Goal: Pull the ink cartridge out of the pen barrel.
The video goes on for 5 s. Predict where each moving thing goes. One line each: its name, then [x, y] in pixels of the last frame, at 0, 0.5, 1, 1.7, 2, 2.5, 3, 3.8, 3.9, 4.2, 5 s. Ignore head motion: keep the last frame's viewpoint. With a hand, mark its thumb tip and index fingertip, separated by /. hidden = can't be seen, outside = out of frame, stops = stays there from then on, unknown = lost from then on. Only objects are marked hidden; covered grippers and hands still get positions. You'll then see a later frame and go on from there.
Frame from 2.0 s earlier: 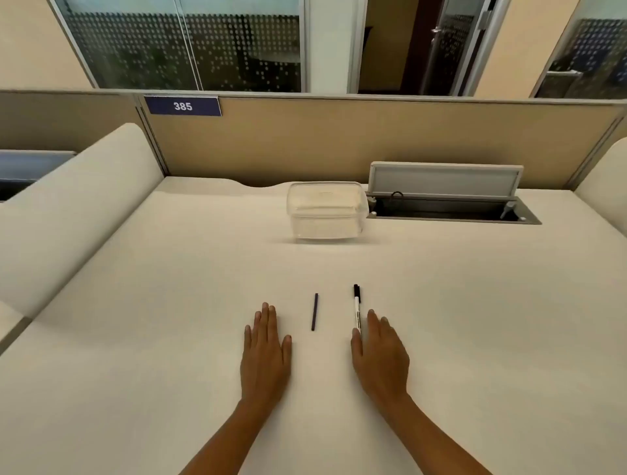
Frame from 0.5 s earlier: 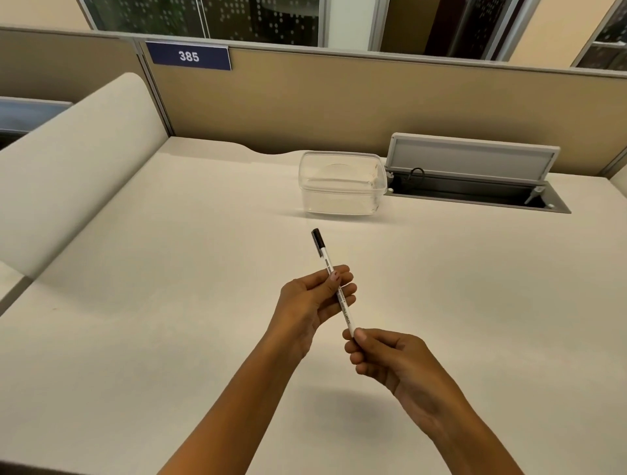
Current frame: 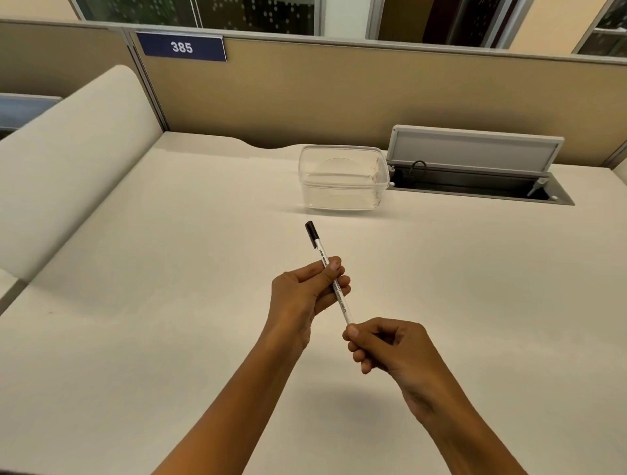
white pen barrel with black cap: [329, 272] [339, 272] [329, 261] [327, 256] [312, 263] [335, 251] [306, 248] [315, 245] [314, 244] [340, 244] [322, 239]
short black pen end plug: hidden [343, 336] hidden hidden hidden hidden hidden hidden hidden [337, 323] hidden
left hand: [338, 267]/[342, 264] [339, 264]/[354, 261] [326, 257]/[341, 258] [334, 260]/[346, 270] [317, 268]/[337, 271] [341, 281]/[342, 288] [316, 274]/[339, 275] [321, 279]/[344, 279] [320, 272]/[344, 277] [342, 275]/[342, 287] [324, 256]/[348, 269]
right hand: [348, 331]/[344, 338] [331, 331]/[326, 347] [329, 326]/[323, 344] [337, 330]/[340, 349] [343, 327]/[334, 343] [332, 325]/[347, 342] [334, 302]/[322, 319] [329, 313]/[318, 325] [328, 310]/[316, 321] [333, 299]/[322, 322] [337, 294]/[326, 316]

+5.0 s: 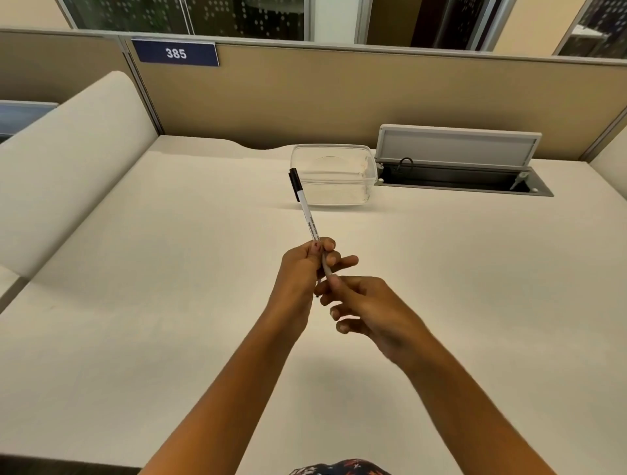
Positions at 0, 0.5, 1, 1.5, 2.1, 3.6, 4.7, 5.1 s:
white pen barrel with black cap: [312, 226] [306, 235] [309, 233] [306, 232] [302, 241] [302, 246] [305, 241] [305, 253]
short black pen end plug: hidden hidden [333, 289] [334, 290] hidden hidden hidden [351, 295]
left hand: [314, 240]/[336, 250] [307, 253]/[333, 258] [308, 247]/[331, 256] [308, 254]/[333, 259] [308, 259]/[330, 261] [304, 260]/[326, 263] [325, 255]/[336, 247] [322, 261]/[333, 254]
right hand: [326, 273]/[317, 294] [328, 289]/[326, 299] [335, 287]/[322, 291] [326, 292]/[330, 288] [329, 285]/[334, 287] [331, 285]/[327, 296] [342, 287]/[341, 287] [337, 301]/[345, 290]

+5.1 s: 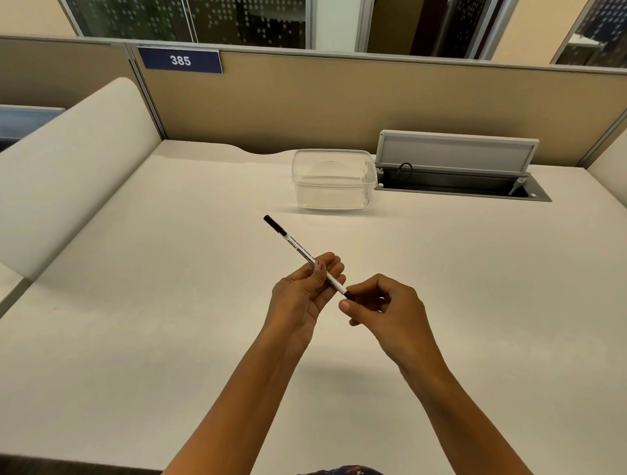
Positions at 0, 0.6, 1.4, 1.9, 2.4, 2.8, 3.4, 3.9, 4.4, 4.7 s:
white pen barrel with black cap: [306, 255] [307, 253] [307, 242] [311, 245] [314, 242] [320, 247] [314, 242] [315, 246] [317, 242] [306, 237]
short black pen end plug: [351, 297] [354, 295] [351, 287] [356, 288] [361, 290] [364, 291] hidden hidden [360, 286] [348, 279]
left hand: [323, 263]/[334, 256] [324, 260]/[335, 254] [327, 254]/[336, 248] [329, 258]/[341, 252] [333, 257]/[344, 252] [339, 258]/[349, 252] [335, 255]/[343, 249] [334, 255]/[343, 251] [335, 252]/[343, 249] [326, 246]/[334, 244]
right hand: [338, 302]/[345, 291] [340, 299]/[349, 290] [342, 287]/[343, 280] [342, 294]/[349, 290] [350, 289]/[344, 293] [349, 292]/[360, 289] [352, 281]/[351, 279] [355, 279]/[351, 277] [344, 290]/[356, 277] [353, 274]/[349, 285]

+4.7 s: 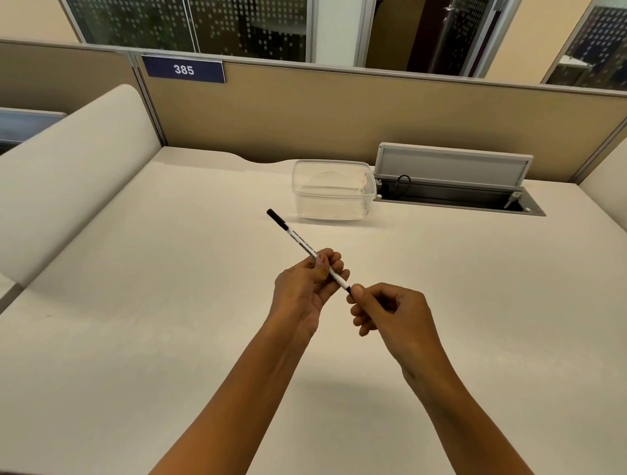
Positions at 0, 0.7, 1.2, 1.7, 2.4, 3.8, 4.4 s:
white pen barrel with black cap: [308, 249] [307, 256] [302, 253] [305, 258] [311, 261] [314, 259] [315, 257]
left hand: [327, 257]/[336, 256] [327, 263]/[335, 259] [322, 261]/[330, 258] [326, 265]/[332, 262] [328, 274]/[337, 270] [329, 272]/[338, 270] [331, 270]/[340, 268]
right hand: [355, 287]/[350, 297] [345, 297]/[349, 291] [346, 284]/[339, 291] [345, 298]/[346, 295] [339, 298]/[341, 299] [343, 298]/[337, 303] [334, 304]/[348, 290]

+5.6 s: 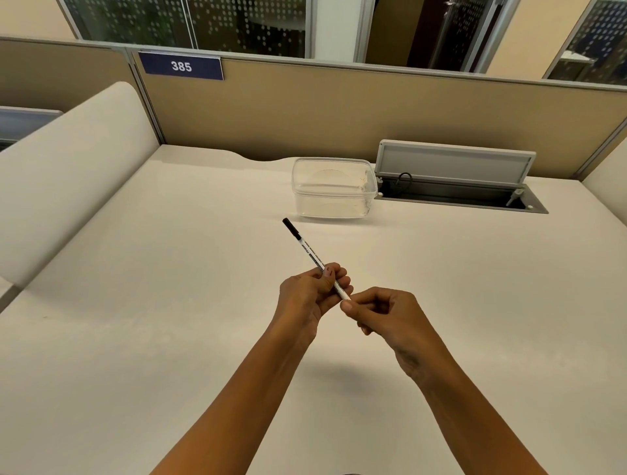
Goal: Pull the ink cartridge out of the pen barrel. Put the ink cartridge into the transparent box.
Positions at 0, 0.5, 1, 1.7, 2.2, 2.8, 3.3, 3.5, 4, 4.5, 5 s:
white pen barrel with black cap: [317, 260] [313, 256] [312, 268] [314, 262] [255, 231] [275, 258] [284, 266] [282, 266] [284, 270] [303, 265] [342, 272]
short black pen end plug: hidden [350, 303] hidden hidden [340, 333] [364, 311] [385, 306] [385, 311] [387, 316] stops
left hand: [333, 275]/[342, 273] [330, 271]/[339, 270] [327, 284]/[336, 281] [326, 278]/[335, 277] [275, 260]/[271, 244] [288, 283]/[280, 264] [296, 290]/[289, 273] [299, 283]/[292, 272] [301, 286]/[293, 274] [311, 281]/[322, 284] [339, 292]/[362, 286]
right hand: [341, 306]/[345, 305] [336, 304]/[349, 294] [335, 314]/[340, 316] [337, 302]/[334, 323] [337, 332]/[338, 351] [364, 315]/[360, 316] [388, 309]/[386, 312] [388, 316]/[387, 316] [390, 317]/[391, 315] [343, 311]/[332, 306] [338, 297]/[325, 282]

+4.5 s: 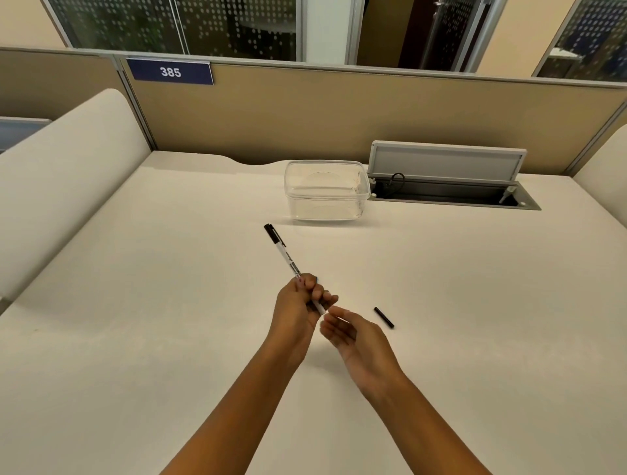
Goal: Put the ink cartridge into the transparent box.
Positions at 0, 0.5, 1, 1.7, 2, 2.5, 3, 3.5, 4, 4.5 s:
white pen barrel with black cap: [296, 269] [335, 275] [316, 272] [298, 308] [285, 300] [272, 301] [252, 292] [254, 287] [259, 279] [252, 259]
thin blue ink cartridge: hidden hidden hidden hidden [301, 330] [303, 333] [311, 324] [342, 272] [330, 181] [328, 185]
left hand: [304, 285]/[315, 288] [332, 296]/[355, 289] [317, 291]/[334, 287] [294, 323]/[302, 318] [291, 311]/[295, 307] [291, 308]/[289, 307] [271, 295]/[269, 296] [269, 288]/[262, 278] [271, 276]/[270, 271] [264, 258]/[263, 254]
right hand: [338, 315]/[326, 310] [331, 300]/[319, 286] [325, 307]/[312, 298] [353, 317]/[338, 307] [349, 322]/[336, 312] [301, 336]/[303, 322] [321, 329]/[316, 324] [356, 288]/[351, 276] [346, 186]/[343, 187] [335, 188]/[341, 179]

